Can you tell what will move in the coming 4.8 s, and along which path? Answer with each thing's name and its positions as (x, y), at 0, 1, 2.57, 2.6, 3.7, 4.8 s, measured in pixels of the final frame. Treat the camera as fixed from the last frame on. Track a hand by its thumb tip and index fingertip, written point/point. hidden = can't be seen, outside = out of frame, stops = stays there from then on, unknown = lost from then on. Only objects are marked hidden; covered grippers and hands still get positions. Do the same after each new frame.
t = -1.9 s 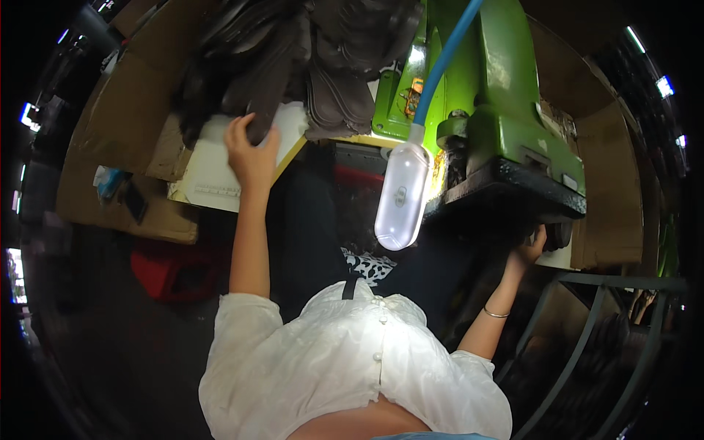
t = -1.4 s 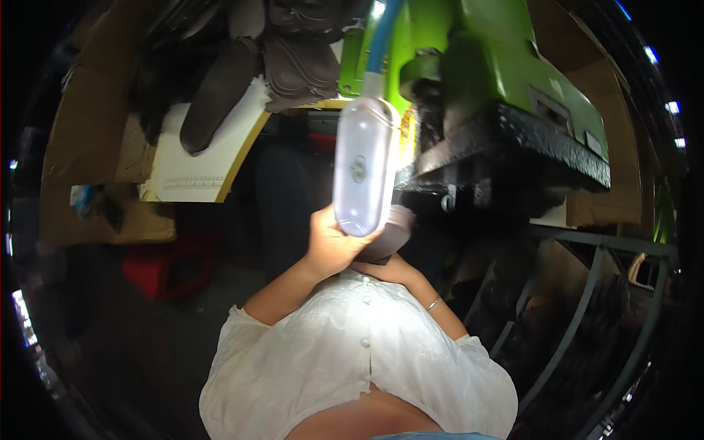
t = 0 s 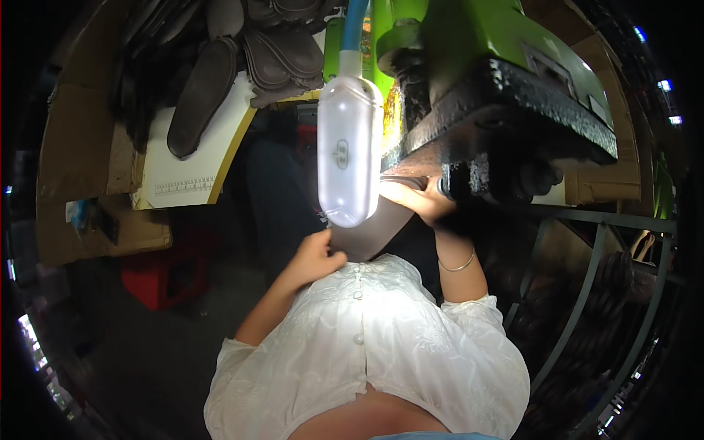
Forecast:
dark brown shoe sole: (376, 220) (391, 206) (403, 205) (405, 206) (407, 208) (366, 218)
left hand: (343, 250)/(348, 232) (331, 208)/(327, 182) (385, 209)/(378, 194) (387, 208)/(380, 193) (371, 202)/(346, 188) (352, 233)/(351, 226)
right hand: (385, 195)/(393, 170) (502, 183)/(483, 158) (450, 197)/(451, 181) (456, 197)/(457, 180) (470, 216)/(466, 200) (364, 188)/(372, 166)

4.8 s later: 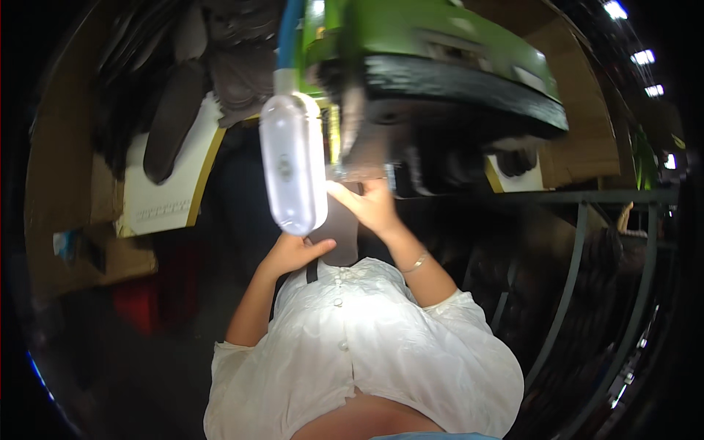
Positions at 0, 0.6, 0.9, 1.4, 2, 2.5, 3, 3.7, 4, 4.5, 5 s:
dark brown shoe sole: (340, 225) (507, 89) hidden hidden hidden hidden hidden hidden hidden hidden hidden
dark brown shoe sole: (174, 121) (174, 121) (174, 121) (158, 142) (382, 224) (400, 210) (327, 213) (372, 226) (393, 218) (342, 212) (352, 227)
left hand: (329, 242)/(327, 235) (345, 203)/(344, 192) (231, 174)/(218, 162) (165, 177)/(130, 176) (390, 211)/(379, 196) (348, 216)/(351, 202) (255, 209)/(255, 194) (374, 198)/(371, 187) (340, 208)/(342, 194) (267, 218)/(269, 204) (330, 258)/(334, 238)
right hand: (335, 197)/(341, 174) (483, 120)/(522, 105) (476, 105)/(497, 89) (469, 144)/(474, 135) (350, 261)/(346, 245) (470, 203)/(470, 186) (387, 205)/(401, 172) (374, 248)/(364, 209) (442, 235)/(435, 218) (415, 196)/(408, 172) (349, 207)/(344, 190)

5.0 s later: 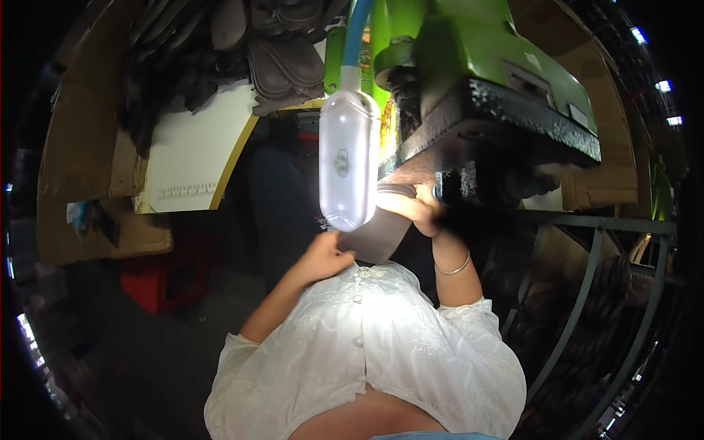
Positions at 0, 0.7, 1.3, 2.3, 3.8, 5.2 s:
dark brown shoe sole: (380, 228) (522, 55) hidden hidden hidden hidden
dark brown shoe sole: (286, 70) (286, 70) (291, 61) (231, 176) (401, 217) (417, 218)
left hand: (352, 256)/(357, 237) (351, 194)/(347, 178) (301, 59)/(258, 59) (226, 225)/(211, 196) (334, 208)/(333, 182) (378, 209)/(380, 195)
right hand: (380, 208)/(377, 191) (530, 98)/(534, 88) (432, 165)/(430, 159) (415, 195)/(410, 184) (473, 237)/(467, 201) (507, 199)/(502, 183)

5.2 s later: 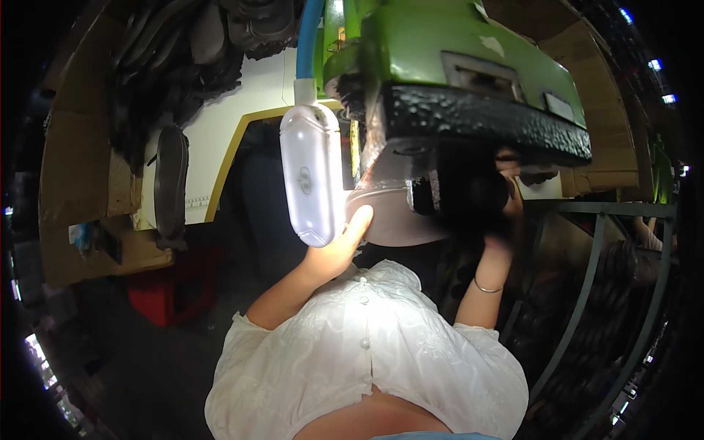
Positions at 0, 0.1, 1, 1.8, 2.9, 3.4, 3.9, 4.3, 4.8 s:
dark brown shoe sole: (407, 218) (395, 217) (381, 233) hidden hidden hidden hidden hidden hidden
dark brown shoe sole: (171, 183) (171, 183) (171, 183) (160, 184) (413, 224) (383, 226) (429, 216) (345, 213) (372, 230)
left hand: (365, 212)/(367, 197) (346, 214)/(346, 194) (374, 277)/(378, 263) (200, 199)/(176, 192) (423, 220)/(417, 205) (391, 212)/(388, 187) (372, 217)/(373, 201) (284, 209)/(287, 195) (353, 258)/(361, 241)
right hand: (501, 191)/(495, 175) (499, 184)/(487, 164) (370, 206)/(364, 191) (450, 133)/(448, 126) (378, 247)/(383, 224) (365, 272)/(360, 251) (493, 216)/(496, 195) (432, 205)/(441, 185) (374, 206)/(374, 183)

